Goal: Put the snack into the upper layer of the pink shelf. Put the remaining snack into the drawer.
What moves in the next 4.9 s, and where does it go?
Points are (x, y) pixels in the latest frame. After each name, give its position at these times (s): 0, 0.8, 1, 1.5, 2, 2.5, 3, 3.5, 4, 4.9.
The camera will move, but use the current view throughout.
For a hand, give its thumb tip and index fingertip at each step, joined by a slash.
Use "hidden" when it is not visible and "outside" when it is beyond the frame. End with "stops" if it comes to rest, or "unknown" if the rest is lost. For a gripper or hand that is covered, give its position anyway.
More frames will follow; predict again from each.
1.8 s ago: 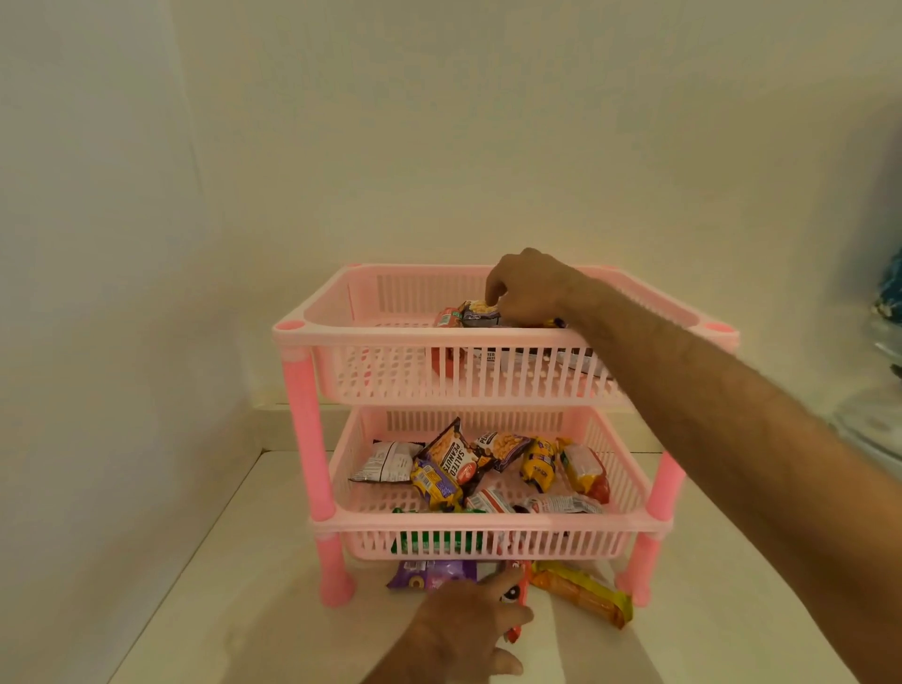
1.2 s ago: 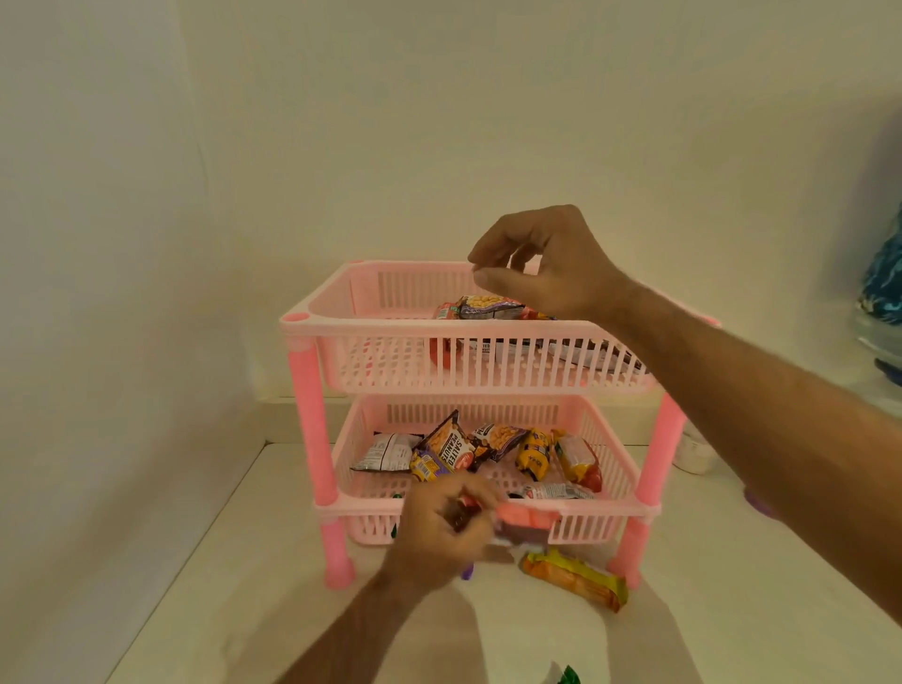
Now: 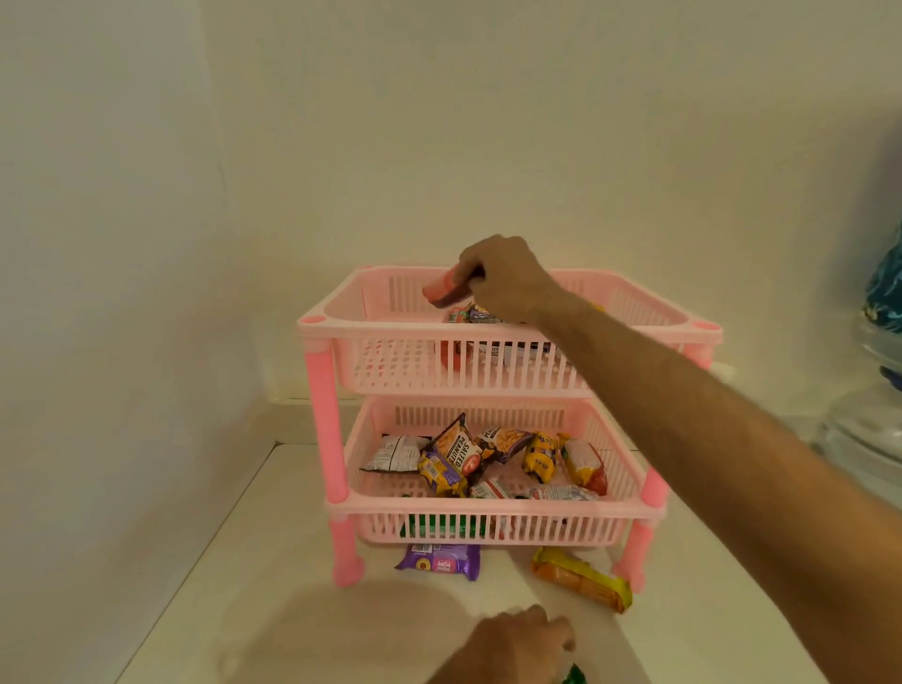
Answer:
red snack packet: (451, 286) (416, 320) (415, 331) (415, 331) (415, 331) (415, 331) hidden hidden hidden hidden
salted peanuts packet: hidden hidden outside outside (575, 550) (513, 290) (402, 312) (407, 329) (395, 342) (395, 342)
green biscuit packet: (574, 677) (481, 639) (476, 637) (463, 634) stops
yellow-orange biscuit packet: (582, 578) (582, 578) (582, 578) (582, 578) (582, 578) (582, 578) (582, 578) (582, 578) (582, 578) (523, 564)
left hand: (566, 668)/(568, 642) (498, 641)/(488, 589) (566, 660)/(556, 602) outside (637, 601)/(569, 485) (424, 582)/(415, 559) (425, 683)/(397, 627) (411, 631)/(385, 574) (402, 635)/(389, 587) (445, 585)/(433, 536)
right hand: (481, 289)/(456, 289) (449, 323)/(430, 332) (484, 294)/(453, 306) (585, 367)/(554, 365) (569, 550)/(550, 503) (521, 302)/(543, 256) (423, 309)/(418, 285) (418, 320)/(414, 334) (505, 383)/(502, 389) (472, 610)/(504, 552)

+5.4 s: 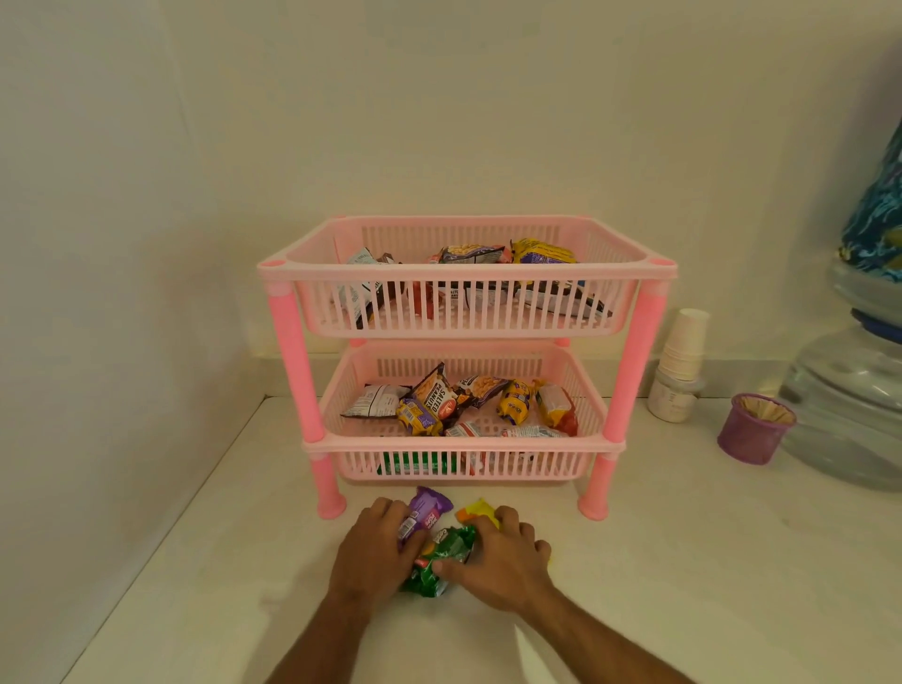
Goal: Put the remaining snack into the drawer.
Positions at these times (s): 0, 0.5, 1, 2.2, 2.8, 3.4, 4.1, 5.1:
green biscuit packet: (438, 560) (472, 585) (534, 645) outside outside outside stops
purple biscuit packet: (421, 516) (448, 570) (513, 629) outside outside outside stops
yellow-orange biscuit packet: (482, 518) (500, 553) (558, 601) outside outside outside stops
left hand: (424, 530)/(411, 518) (449, 567)/(435, 534) (516, 626)/(487, 579) outside outside outside outside outside
right hand: (433, 565)/(466, 520) (472, 584)/(486, 535) (547, 646)/(546, 588) outside outside outside outside outside

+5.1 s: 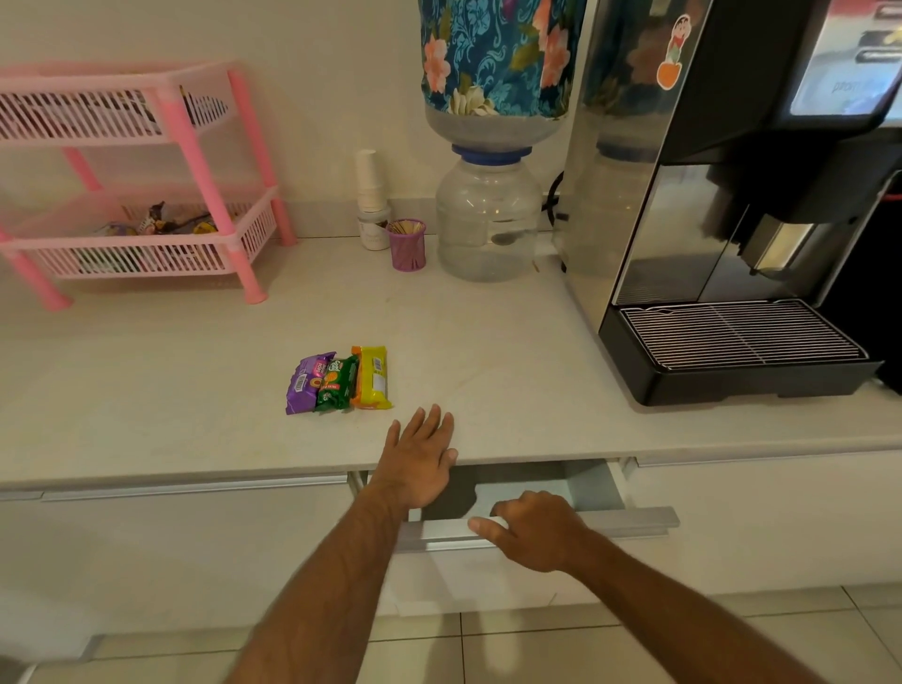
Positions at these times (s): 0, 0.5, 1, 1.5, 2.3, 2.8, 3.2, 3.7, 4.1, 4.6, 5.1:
green biscuit packet: (337, 382) (337, 382) (337, 382) (337, 382) (353, 366) (363, 373) (414, 381) (459, 422) (458, 519) (476, 524) (458, 488)
purple biscuit packet: (307, 382) (307, 382) (307, 382) (307, 382) (307, 382) (307, 382) (307, 382) (307, 382) (307, 382) (316, 369) (383, 375)
yellow-orange biscuit packet: (372, 378) (372, 378) (379, 372) (441, 403) (488, 516) (503, 533) (500, 490) stops
white drawer: (507, 543) (515, 593) (507, 608) (502, 588) stops
left hand: (452, 446)/(448, 411) (425, 413)/(411, 399) (397, 400)/(383, 393) (451, 440)/(443, 438) (353, 381)/(343, 366) (363, 385)/(361, 358) (425, 407)/(411, 362) (459, 450)/(476, 386) (366, 371)/(348, 340) (323, 390)/(307, 366) (398, 411)/(387, 380)
right hand: (472, 520)/(496, 522) (476, 585)/(523, 582) (474, 568)/(513, 581) (475, 421)/(458, 470) (517, 543)/(511, 516) (525, 552)/(517, 521) (449, 508)/(457, 496) (462, 453)/(476, 403) (474, 541)/(464, 502) (489, 525)/(484, 508) (442, 504)/(439, 473)

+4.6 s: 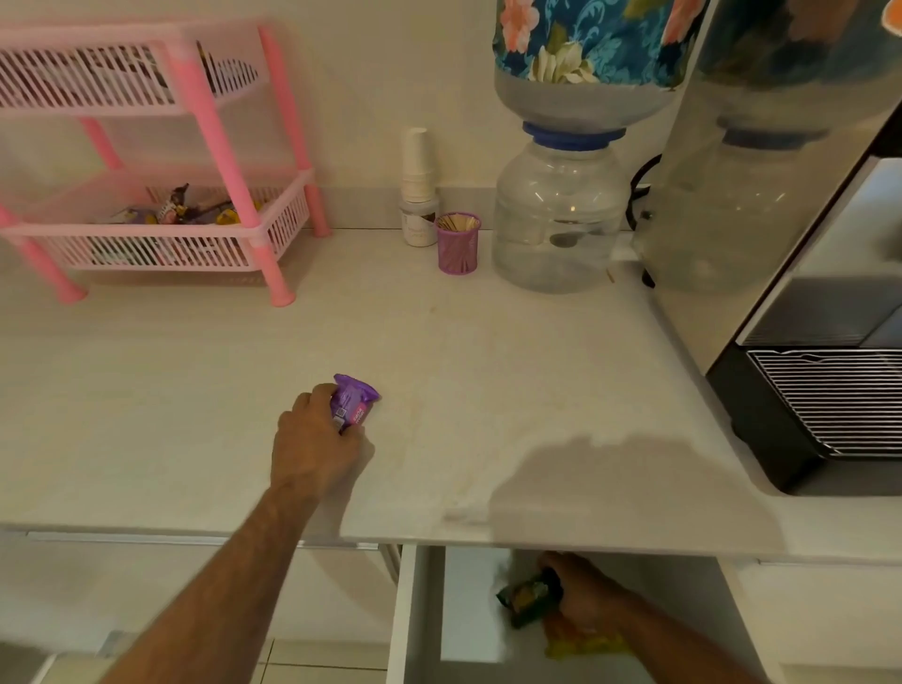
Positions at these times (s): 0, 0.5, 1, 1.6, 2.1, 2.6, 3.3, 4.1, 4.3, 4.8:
purple biscuit packet: (347, 406) (436, 439) (532, 514) (488, 636) (490, 631) outside outside hidden hidden hidden
white drawer: (578, 674) (578, 674) (578, 674) (578, 674) (578, 674) (578, 674) outside (559, 597) stops
left hand: (354, 427)/(336, 395) (449, 475)/(435, 430) (518, 495)/(518, 454) (447, 454)/(412, 407) (445, 454)/(411, 407) (445, 458)/(411, 411) (441, 464)/(410, 418) stops
right hand: (546, 603)/(538, 574) (505, 614)/(498, 560) (511, 534)/(531, 460) (521, 655)/(502, 624) (528, 638)/(512, 613) (491, 657)/(489, 602) outside/(546, 579) (510, 571)/(547, 534) (520, 562)/(547, 535) (519, 556)/(549, 532)

